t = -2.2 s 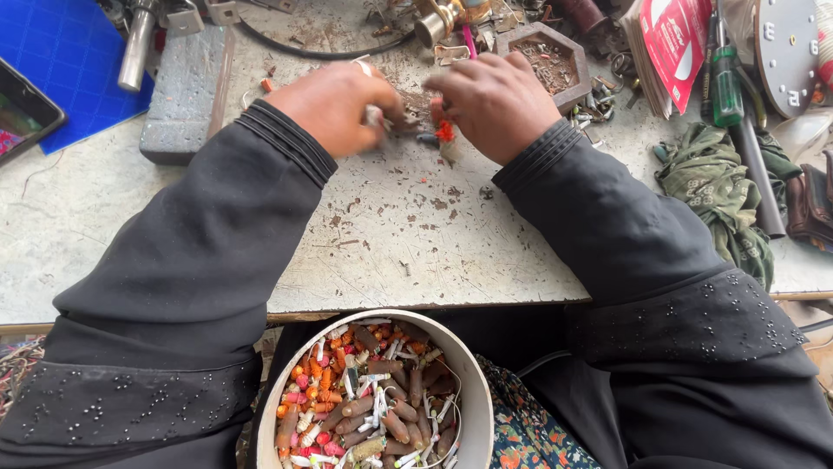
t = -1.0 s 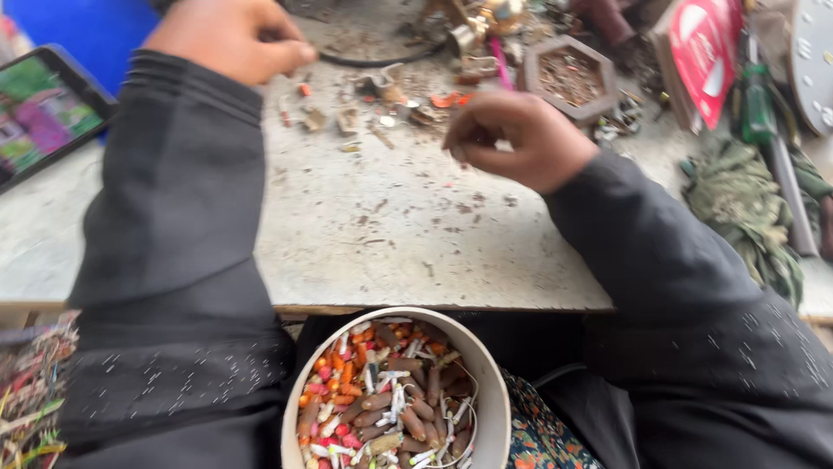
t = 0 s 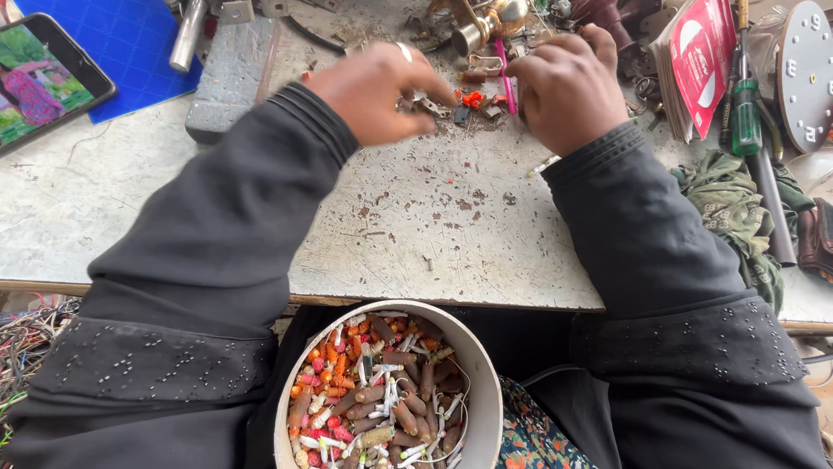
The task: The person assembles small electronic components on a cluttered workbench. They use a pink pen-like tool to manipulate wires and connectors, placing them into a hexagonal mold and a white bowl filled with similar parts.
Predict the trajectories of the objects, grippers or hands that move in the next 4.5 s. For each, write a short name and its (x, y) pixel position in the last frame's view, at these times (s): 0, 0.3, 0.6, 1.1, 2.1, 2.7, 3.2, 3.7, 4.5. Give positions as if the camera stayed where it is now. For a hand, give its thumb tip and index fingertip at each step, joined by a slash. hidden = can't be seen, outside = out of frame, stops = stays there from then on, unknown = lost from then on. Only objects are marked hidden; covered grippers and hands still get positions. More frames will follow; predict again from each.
brown hexagonal box: hidden hidden (563, 88) (589, 84) hidden (575, 97) (560, 101) (486, 116) (433, 70)
pink pen: (505, 73) (487, 68) stops
orange plastic piece: (471, 99) (471, 99) (471, 99) (471, 99) (444, 76) (441, 73) hidden hidden hidden
bent metal bracket: (419, 65) (419, 65) (419, 65) (419, 65) (396, 60) (380, 46) (367, 34) stops
left hand: (433, 128)/(454, 101) (402, 81)/(417, 81) (416, 88)/(423, 70) (381, 33)/(369, 17) (412, 78)/(408, 59) (418, 102)/(424, 87) (466, 138)/(486, 81) (493, 176)/(521, 81) (406, 111)/(439, 47)
right hand: (528, 76)/(514, 75) (540, 65)/(513, 51) (586, 55)/(572, 39) (485, 93)/(481, 95) (542, 78)/(530, 66) (605, 64)/(609, 60) (583, 71)/(592, 64) (577, 101)/(546, 75) (598, 76)/(595, 62)

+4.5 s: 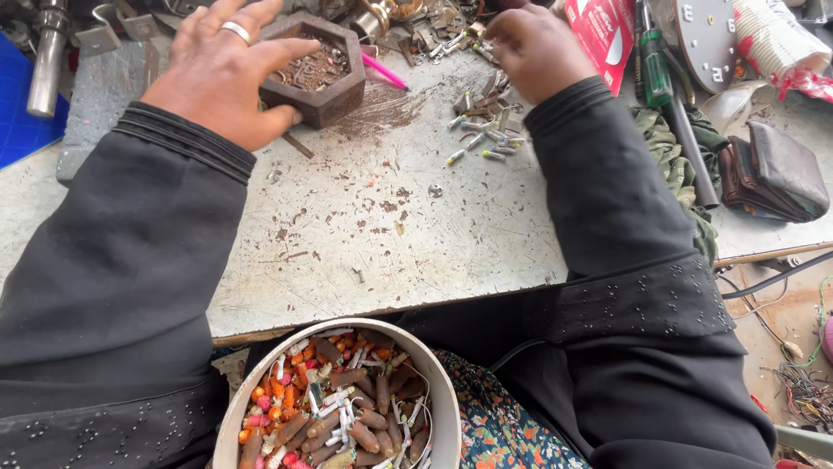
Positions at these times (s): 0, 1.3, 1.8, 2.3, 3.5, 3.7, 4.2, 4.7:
brown hexagonal box: (312, 70) (306, 63) (312, 56) (304, 54) (313, 58) stops
green-handled screwdriver: hidden outside outside hidden (410, 2) outside outside outside
left hand: (298, 118)/(315, 44) (327, 124)/(318, 46) (328, 118)/(318, 38) (327, 120)/(320, 45) stops

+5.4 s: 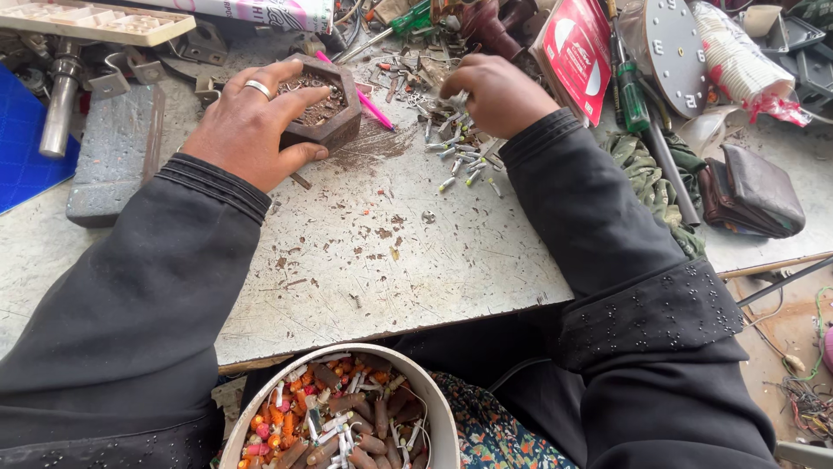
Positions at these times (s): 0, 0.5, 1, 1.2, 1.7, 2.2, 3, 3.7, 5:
bunch of small white tubes: (463, 151) (463, 151) (463, 151) (463, 151) (445, 161) (457, 159) (439, 162) (442, 157) (454, 165)
left hand: (325, 158)/(321, 90) (327, 145)/(318, 80) (319, 138)/(302, 67) (318, 139)/(301, 68) (316, 140)/(300, 69) (317, 140)/(303, 71) (313, 139)/(302, 71) (308, 128)/(295, 74) (309, 131)/(299, 75)
right hand: (470, 96)/(440, 97) (428, 122)/(426, 111) (425, 108)/(425, 99) (426, 116)/(428, 111) (408, 117)/(406, 102) (429, 114)/(425, 105) (407, 125)/(413, 117) (408, 119)/(416, 112) (451, 137)/(446, 124)

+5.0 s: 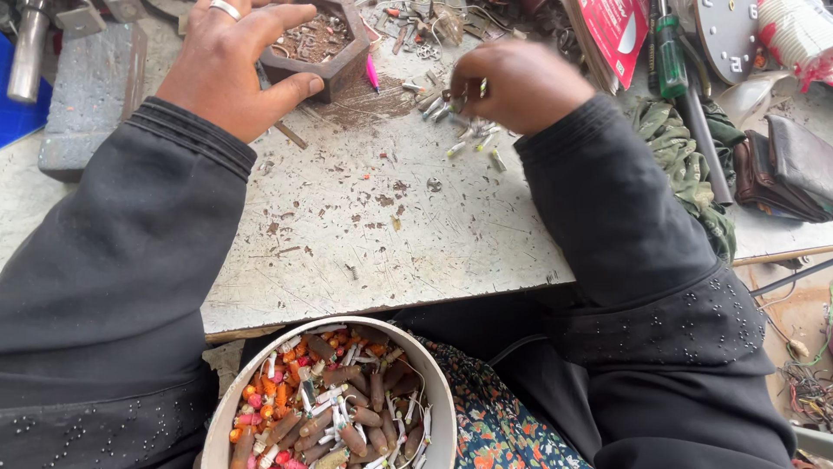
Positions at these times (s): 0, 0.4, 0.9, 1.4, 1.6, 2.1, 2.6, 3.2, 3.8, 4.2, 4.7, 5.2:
bunch of small white tubes: (469, 129) (466, 146) stops
right hand: (465, 99)/(460, 84) (453, 136)/(453, 120) (407, 90)/(418, 82) (414, 96)/(421, 89) (413, 86)/(422, 77) (412, 115)/(416, 107) (440, 97)/(422, 96) (458, 86)/(429, 88) (461, 80)/(426, 82) (489, 61)/(454, 75) (495, 75)/(461, 74) (472, 73)/(424, 78)

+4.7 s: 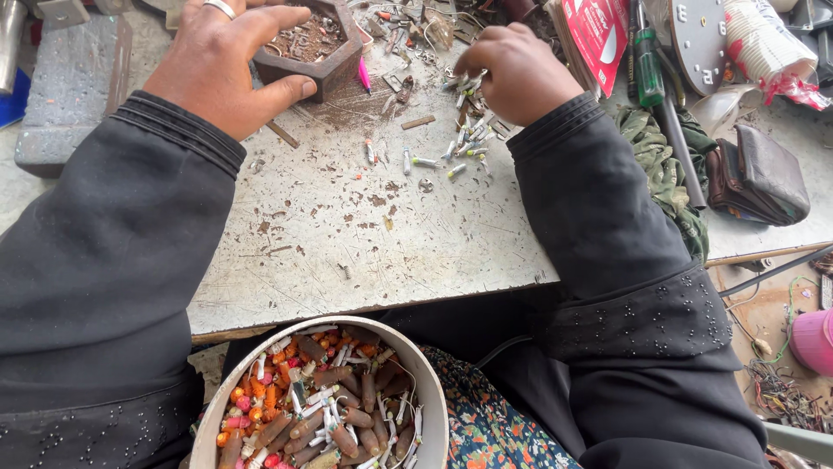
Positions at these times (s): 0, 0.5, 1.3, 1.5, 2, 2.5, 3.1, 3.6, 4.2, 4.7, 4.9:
bunch of small white tubes: (466, 139) (466, 139) (466, 139) (466, 139) (466, 139) (449, 143) (436, 163) (425, 169) stops
right hand: (489, 76)/(455, 75) (467, 74)/(419, 78) (516, 63)/(489, 59) (516, 67)/(487, 67) (495, 62)/(468, 62) (456, 87)/(427, 87) (474, 113)/(446, 124) (466, 114)/(442, 126) (462, 112)/(437, 121) (451, 108)/(423, 117) (447, 118)/(418, 133)

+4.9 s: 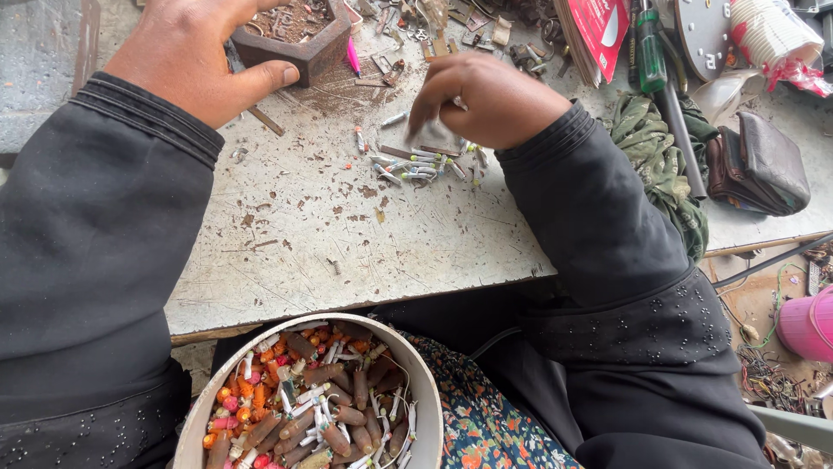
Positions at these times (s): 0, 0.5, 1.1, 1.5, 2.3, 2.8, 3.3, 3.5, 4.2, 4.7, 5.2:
bunch of small white tubes: (420, 162) (420, 162) (420, 162) (408, 166) (416, 170) (402, 187) stops
left hand: (285, 72)/(277, 4) (283, 73)/(272, 7) (283, 74)/(279, 4) (284, 74)/(261, 16) (292, 72)/(270, 8) (292, 73)/(267, 12) (284, 77)/(259, 20) (293, 74)/(269, 12) (291, 79)/(264, 17) (292, 78)/(280, 16) (292, 79)/(272, 19)
right hand: (447, 105)/(416, 121) (446, 102)/(418, 117) (430, 93)/(387, 91) (427, 117)/(383, 127) (458, 113)/(443, 120) (439, 144)/(416, 163) (445, 147)/(426, 160) (463, 126)/(443, 136) (487, 104)/(466, 102) (484, 83)/(459, 86) (471, 107)/(452, 113)

